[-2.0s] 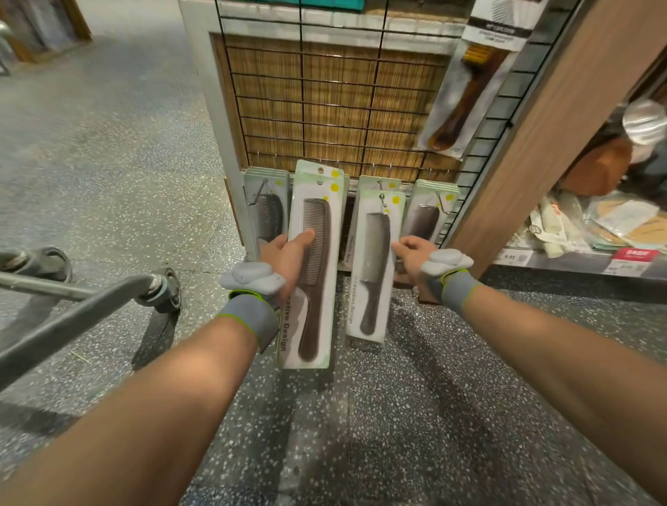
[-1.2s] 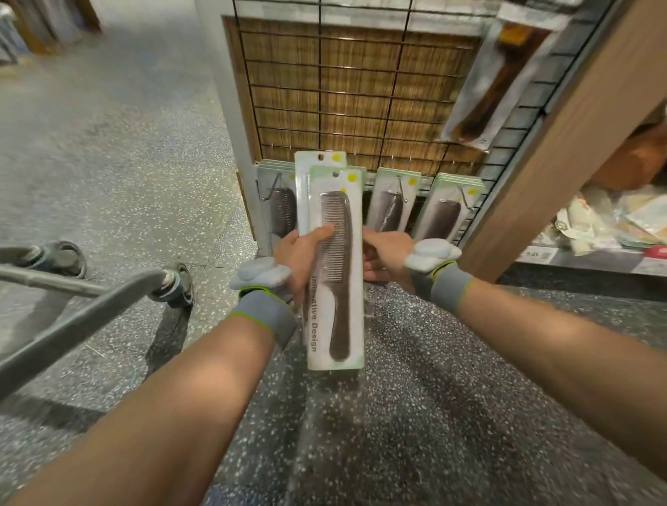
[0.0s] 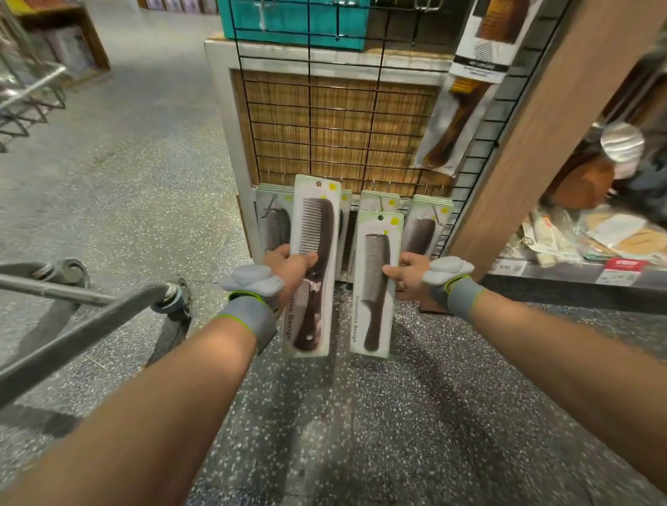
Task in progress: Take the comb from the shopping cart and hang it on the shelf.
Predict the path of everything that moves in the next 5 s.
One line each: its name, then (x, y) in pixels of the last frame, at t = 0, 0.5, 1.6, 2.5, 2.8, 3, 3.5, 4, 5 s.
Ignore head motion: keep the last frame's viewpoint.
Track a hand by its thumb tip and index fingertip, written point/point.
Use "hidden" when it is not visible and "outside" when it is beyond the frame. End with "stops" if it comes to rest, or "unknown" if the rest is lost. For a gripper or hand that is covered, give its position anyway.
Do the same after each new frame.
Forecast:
dark comb in green-white pack: (375, 284) (380, 279) (373, 234) (373, 234) (373, 234) (373, 234) (373, 234) (373, 234) hidden
wide-tooth dark comb in green-white pack: (312, 267) (319, 273) (307, 287) (325, 297) (328, 292) (327, 289) (331, 258) (320, 234) hidden
left hand: (314, 257)/(311, 250) (319, 263)/(315, 257) (296, 256)/(295, 272) (311, 276)/(307, 273) (312, 275)/(308, 269) (311, 274)/(307, 270) (310, 259)/(309, 276) (290, 287)/(294, 291) unknown
right hand: (385, 269)/(384, 267) (386, 257)/(397, 263) (316, 248)/(323, 263) (337, 261)/(349, 270) (338, 260)/(348, 268) (338, 260)/(350, 269) (334, 239)/(346, 250) (324, 238)/(330, 249) unknown

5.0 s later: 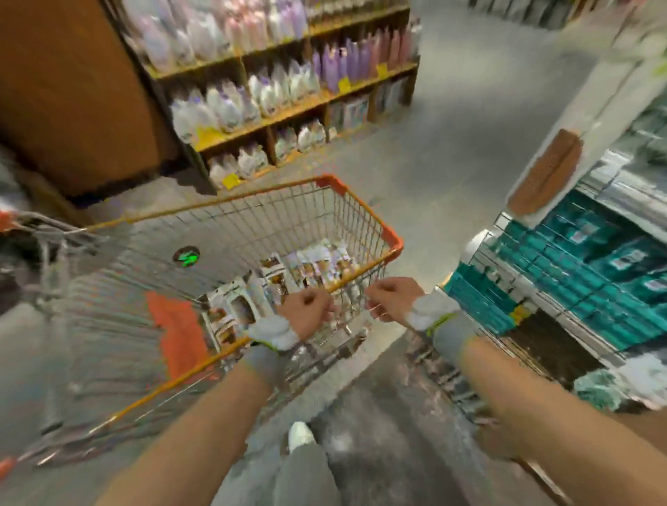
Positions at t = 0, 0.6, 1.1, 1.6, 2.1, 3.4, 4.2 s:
amber comb in clear sleeve: hidden (279, 282) (279, 282) (279, 281) (295, 274) (312, 279) (316, 278)
amber comb in clear sleeve: hidden hidden hidden hidden (268, 277) (288, 290) (295, 289)
left hand: (327, 295)/(334, 304) (255, 291)/(256, 291) (276, 291)/(274, 294) (280, 291)/(276, 293) (279, 280)/(278, 283) (292, 296)/(265, 295) (291, 284)/(284, 291)
right hand: (366, 290)/(366, 297) (301, 263)/(298, 261) (310, 270)/(312, 273) (307, 274)/(306, 273) (288, 268)/(291, 266) (311, 270)/(310, 270) (310, 269)/(314, 272)

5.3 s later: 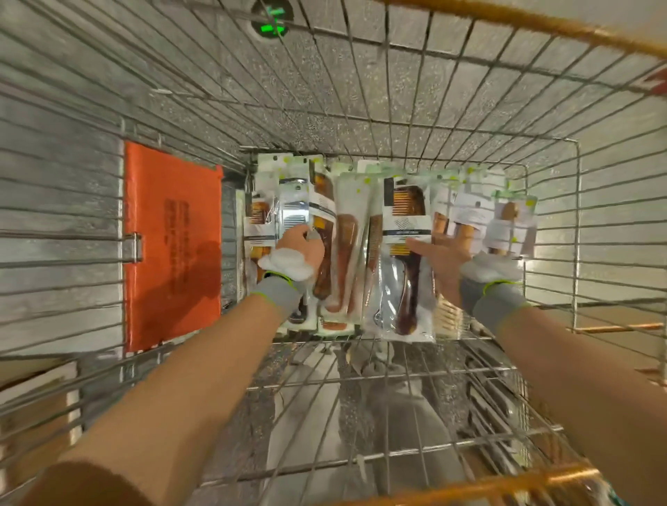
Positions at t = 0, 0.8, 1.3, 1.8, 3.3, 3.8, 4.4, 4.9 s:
amber comb in clear sleeve: (404, 257) (340, 254) (346, 243) (347, 250) (342, 249) (345, 256) (454, 335) outside
amber comb in clear sleeve: hidden hidden hidden hidden hidden hidden (423, 238) outside
amber comb in clear sleeve: (257, 238) (257, 238) (277, 257) (297, 258) hidden hidden hidden hidden
amber comb in clear sleeve: hidden hidden hidden (256, 237) (274, 254) (294, 263) hidden hidden
left hand: (311, 240)/(319, 244) (297, 257)/(309, 251) (278, 256)/(261, 243) (298, 249)/(296, 245) (273, 245)/(261, 242) (312, 229)/(324, 247) (500, 329)/(474, 292) unknown
right hand: (405, 237)/(407, 237) (343, 237)/(339, 235) (343, 227)/(340, 229) (344, 231)/(341, 226) (333, 227)/(335, 235) (343, 236)/(348, 242) (479, 326)/(474, 344) outside

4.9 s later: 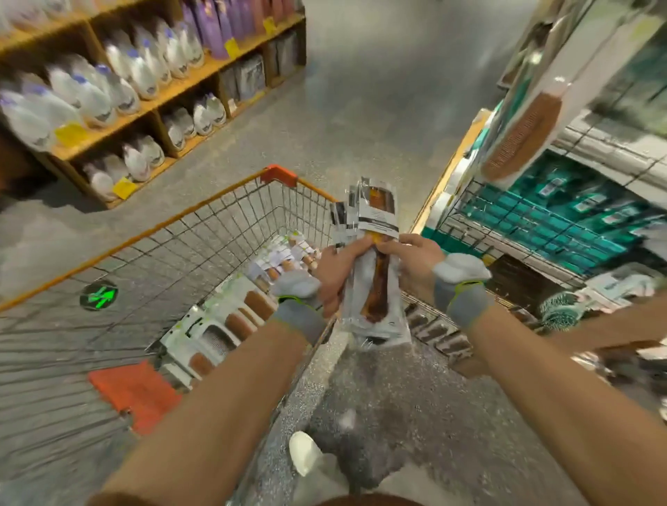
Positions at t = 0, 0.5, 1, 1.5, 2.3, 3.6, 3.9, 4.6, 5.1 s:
amber comb in clear sleeve: (375, 259) (572, 367) outside (576, 370) (464, 349) (463, 356) (467, 350) (475, 323) (465, 334)
amber comb in clear sleeve: (343, 235) (523, 334) (607, 400) (498, 336) (439, 343) (432, 351) (428, 348) stops
left hand: (377, 237)/(367, 246) (540, 316)/(501, 322) (611, 347)/(558, 350) (503, 308)/(463, 297) (443, 334)/(432, 320) (442, 328)/(432, 315) (439, 325)/(431, 314) (437, 319)/(430, 307) (439, 322)/(435, 313)
right hand: (375, 248)/(381, 242) (541, 333)/(534, 327) (611, 373)/(604, 366) (549, 341)/(556, 356) (461, 341)/(458, 342) (469, 342)/(472, 338) (474, 339)/(484, 329) (483, 311)/(489, 310) (451, 324)/(452, 326)

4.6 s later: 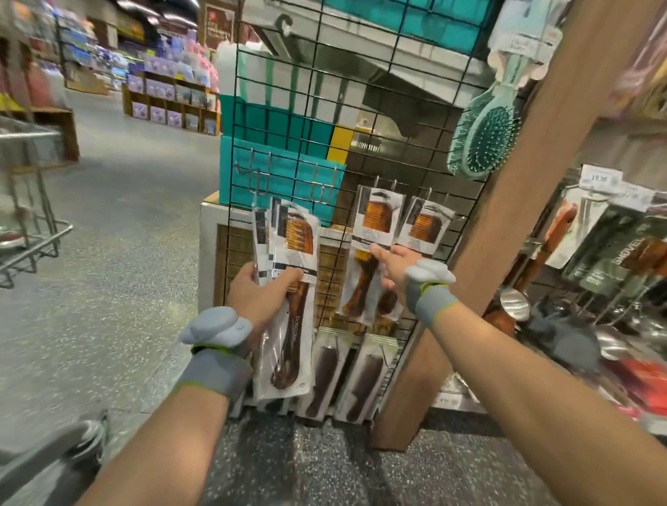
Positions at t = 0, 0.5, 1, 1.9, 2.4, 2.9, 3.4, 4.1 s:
amber comb in clear sleeve: (291, 300) (298, 308) (311, 302) (307, 263) (308, 252) (304, 236) stops
amber comb in clear sleeve: hidden hidden (273, 259) (231, 288) (241, 290) (254, 298) (250, 293) (230, 268)
left hand: (300, 269)/(281, 262) (307, 276)/(294, 275) (310, 255)/(303, 269) (239, 245)/(230, 249) (255, 252)/(249, 258) (261, 253)/(253, 266) (262, 240)/(261, 258) (180, 244)/(181, 256)
right hand: (370, 244)/(378, 245) (332, 276)/(335, 283) (318, 282)/(322, 283) (314, 261)/(319, 251) (319, 244)/(330, 245) (309, 251)/(328, 249) (270, 281)/(284, 274) (264, 269)/(263, 259)

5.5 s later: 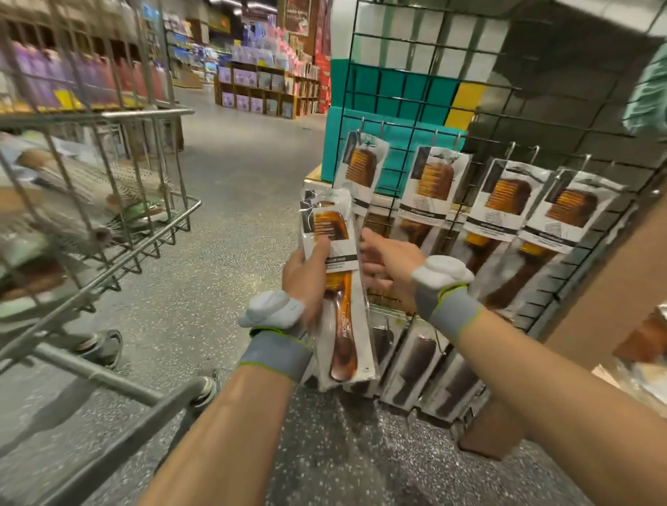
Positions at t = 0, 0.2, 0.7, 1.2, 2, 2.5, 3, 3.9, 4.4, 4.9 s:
amber comb in clear sleeve: (338, 288) (345, 287) (383, 283) (347, 240) (349, 208) (356, 200) stops
amber comb in clear sleeve: hidden (312, 235) (328, 270) (295, 265) (293, 278) (350, 282) (409, 262) (418, 224) stops
left hand: (327, 238)/(330, 245) (348, 225)/(340, 241) (325, 230)/(326, 236) (288, 230)/(285, 235) (282, 241)/(273, 254) (354, 252)/(354, 259) (414, 235)/(398, 241) (394, 261)/(386, 252) (403, 205)/(404, 208) outside
right hand: (356, 230)/(356, 247) (356, 252)/(365, 255) (394, 248)/(398, 242) (367, 211)/(370, 203) (363, 193)/(373, 194) (368, 246)/(368, 255) (428, 240)/(425, 243) (425, 210)/(448, 212) (429, 230)/(441, 242) unknown

